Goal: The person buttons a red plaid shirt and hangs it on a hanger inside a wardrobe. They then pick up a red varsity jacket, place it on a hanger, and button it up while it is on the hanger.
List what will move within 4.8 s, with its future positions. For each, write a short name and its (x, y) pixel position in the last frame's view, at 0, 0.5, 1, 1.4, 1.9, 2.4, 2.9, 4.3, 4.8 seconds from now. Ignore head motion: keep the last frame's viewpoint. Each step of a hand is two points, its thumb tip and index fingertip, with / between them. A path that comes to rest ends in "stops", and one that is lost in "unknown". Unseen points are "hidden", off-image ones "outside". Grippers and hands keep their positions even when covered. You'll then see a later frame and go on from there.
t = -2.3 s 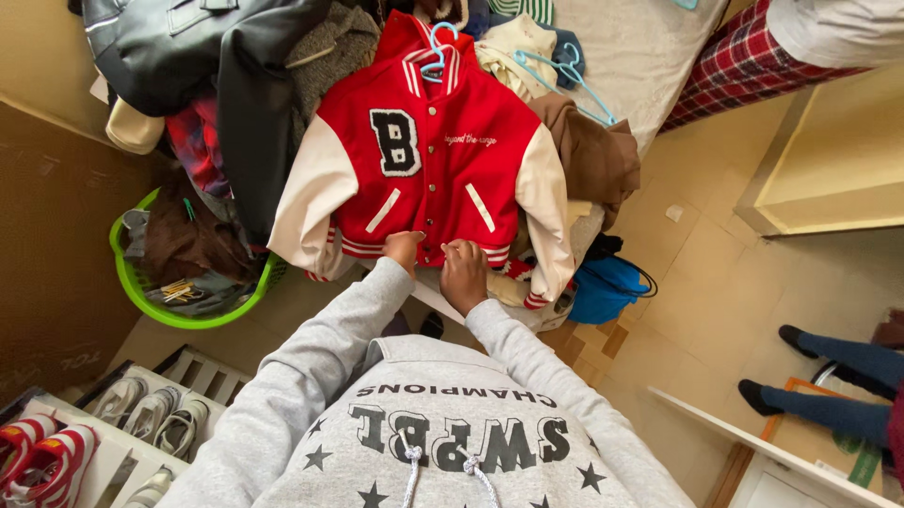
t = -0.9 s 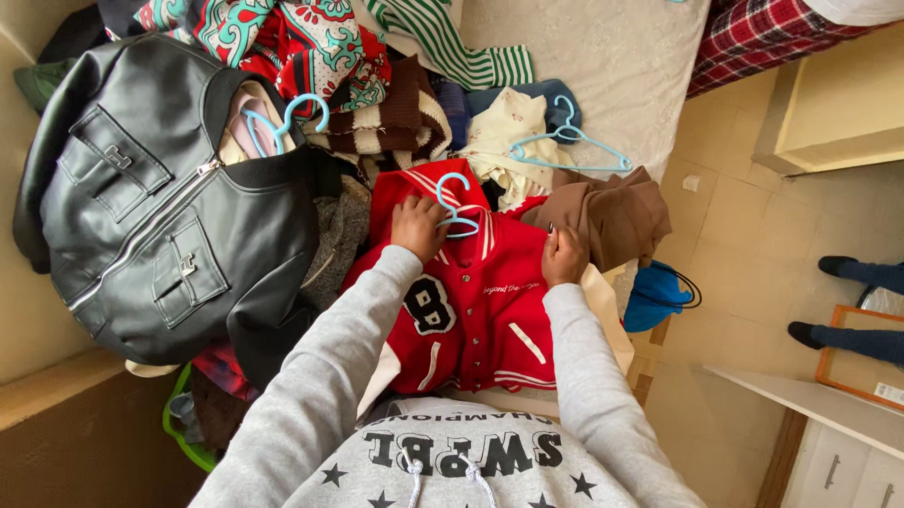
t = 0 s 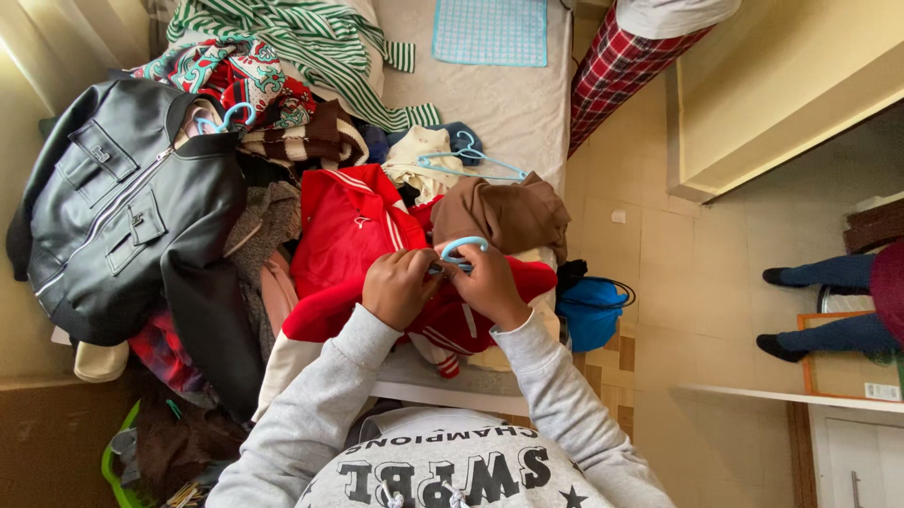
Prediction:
red varsity jacket with B patch: (438, 310) (492, 373) (418, 422) (361, 429) (355, 426) (358, 441) (351, 434) (404, 340) (378, 288)
light blue plastic hanger: (459, 258) (523, 316) (455, 390) (372, 402) (367, 385) (401, 368) (410, 369) (406, 224) (375, 199)
left hand: (440, 277)/(430, 260) (475, 332)/(474, 299) (415, 352)/(413, 333) (348, 366)/(336, 350) (340, 353)/(330, 325) (356, 408)/(354, 383) (312, 358)/(313, 350) (228, 332)/(188, 332) (266, 288)/(241, 264)
right hand: (440, 263)/(443, 245) (500, 303)/(497, 297) (433, 367)/(439, 371) (367, 384)/(371, 383) (352, 375)/(364, 382) (382, 364)/(394, 372) (373, 404)/(408, 358) (499, 272)/(513, 265) (449, 225)/(456, 213)

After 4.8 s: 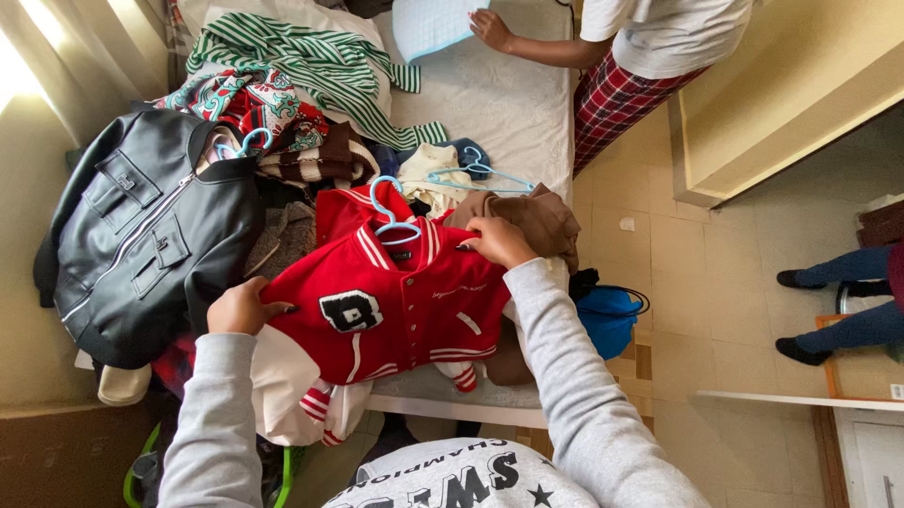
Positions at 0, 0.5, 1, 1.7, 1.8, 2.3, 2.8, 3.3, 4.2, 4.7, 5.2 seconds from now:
red varsity jacket with B patch: (395, 303) (398, 294) (419, 297) (414, 305) (414, 304) (412, 318) (399, 318) (403, 293) (369, 256) stops
light blue plastic hanger: (393, 219) (392, 213) (404, 217) (433, 259) (435, 264) (424, 315) (414, 321) (394, 251) hidden hidden hidden
red jacket with satin lining: (346, 209) (346, 209) (346, 209) (346, 209) (346, 209) (392, 257) (371, 247) (148, 112) (325, 318) (304, 299) (344, 315)
left hand: (290, 304)/(268, 282) (317, 268)/(305, 253) (348, 275)/(325, 239) (361, 273)/(368, 267) (365, 250)/(367, 239) (397, 254)/(413, 234) (357, 184)/(354, 176) outside/(0, 69) (181, 282)/(133, 269) (180, 304)/(127, 301) (184, 291)/(188, 285)
right hand: (463, 242)/(470, 231) (442, 240)/(446, 232) (490, 269)/(510, 256) (456, 249)/(451, 236) (459, 252)/(451, 240) (449, 290)/(444, 276) (447, 303)/(439, 289) (441, 247)/(436, 232) (404, 212)/(388, 192) (396, 231)/(373, 219) (458, 226)/(448, 219)

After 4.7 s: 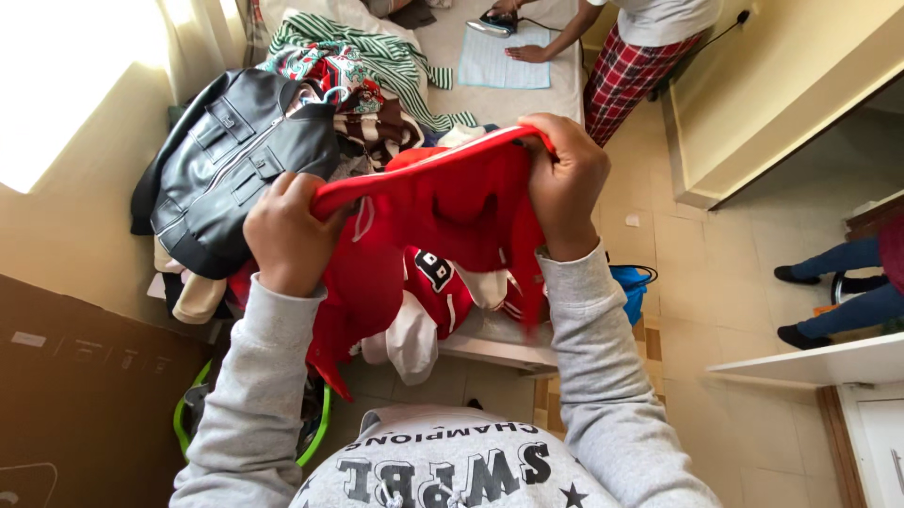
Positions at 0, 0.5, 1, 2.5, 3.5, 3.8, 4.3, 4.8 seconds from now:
red varsity jacket with B patch: (445, 289) (445, 289) (445, 289) (445, 289) (456, 190) (466, 192) (500, 172) (501, 193)
light blue plastic hanger: hidden hidden (453, 228) (453, 228) (453, 228) (461, 226) (467, 232) (466, 244)
red jacket with satin lining: (417, 226) (427, 250) (357, 291) (290, 208) (299, 219) stops
left hand: (351, 204)/(320, 195) (316, 221)/(320, 216) (201, 213)/(202, 214) (293, 267)/(244, 262) (405, 245)/(408, 234) (426, 260)/(426, 247) (467, 248)/(440, 220) (463, 260)/(441, 239)
right hand: (535, 130)/(528, 114) (584, 123)/(585, 110) (524, 204)/(524, 202) (347, 216)/(345, 177) (443, 245)/(459, 225) (472, 230)/(475, 218) (472, 198)/(472, 183) (455, 216)/(460, 212)

